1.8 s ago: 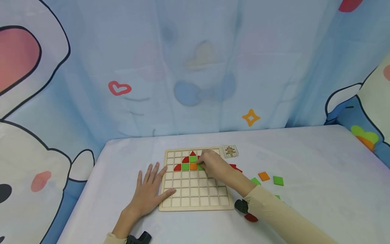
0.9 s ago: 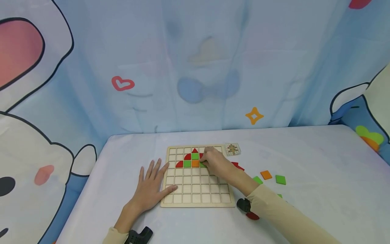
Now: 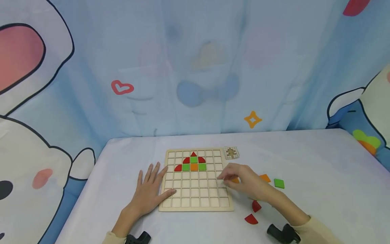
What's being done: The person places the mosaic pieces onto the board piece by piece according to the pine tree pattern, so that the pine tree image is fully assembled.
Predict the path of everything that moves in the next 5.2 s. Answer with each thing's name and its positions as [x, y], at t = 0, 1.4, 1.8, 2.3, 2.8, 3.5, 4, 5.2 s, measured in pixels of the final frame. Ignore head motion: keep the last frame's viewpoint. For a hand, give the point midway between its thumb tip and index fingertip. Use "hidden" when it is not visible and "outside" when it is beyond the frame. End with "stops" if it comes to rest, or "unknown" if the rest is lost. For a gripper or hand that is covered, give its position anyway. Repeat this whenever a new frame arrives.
red quarter-circle tile: [251, 220] [249, 221] [249, 220] [244, 216] [222, 181] [215, 171] [215, 170] [210, 167]
right hand: [231, 180] [256, 222] [257, 221] [249, 215] [228, 182] [221, 171] [222, 171] [218, 163]

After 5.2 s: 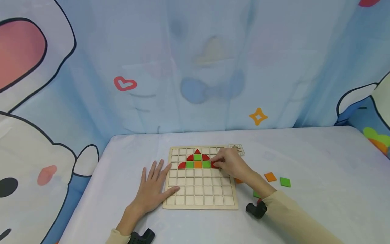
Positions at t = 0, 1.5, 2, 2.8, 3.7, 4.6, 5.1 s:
red quarter-circle tile: [259, 201] [259, 201] [259, 201] [261, 207] [259, 204] [259, 205] [248, 200]
right hand: [222, 161] [223, 164] [232, 169] [266, 208] [264, 205] [265, 205] [251, 200]

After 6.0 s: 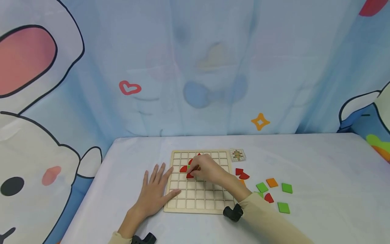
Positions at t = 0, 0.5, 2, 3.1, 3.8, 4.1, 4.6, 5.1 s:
right hand: [201, 173] [201, 174] [206, 175] [266, 189] stops

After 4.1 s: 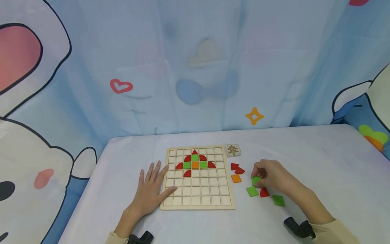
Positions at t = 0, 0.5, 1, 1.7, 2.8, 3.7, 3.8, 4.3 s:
green square tile: [256, 181] [257, 181] [256, 182] [221, 174] [196, 174] stops
right hand: [262, 181] [263, 181] [263, 181] [229, 172] [205, 171] stops

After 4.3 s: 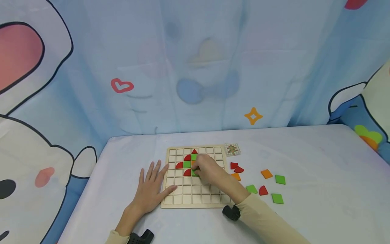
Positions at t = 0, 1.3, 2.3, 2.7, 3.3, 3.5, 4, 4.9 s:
red quarter-circle tile: [263, 190] [263, 190] [265, 187] [269, 185] [269, 188] [270, 189] [272, 189] [234, 173]
right hand: [205, 170] [263, 190] [270, 189] [270, 188] [270, 188] [271, 188] [275, 190] [238, 175]

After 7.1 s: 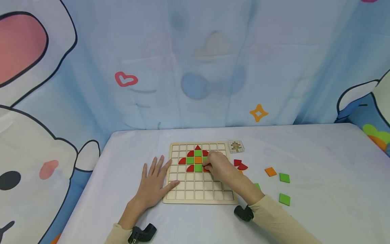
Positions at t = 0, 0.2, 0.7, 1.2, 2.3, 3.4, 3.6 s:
right hand: [215, 166] [215, 166] [230, 165] [249, 163] [249, 168] stops

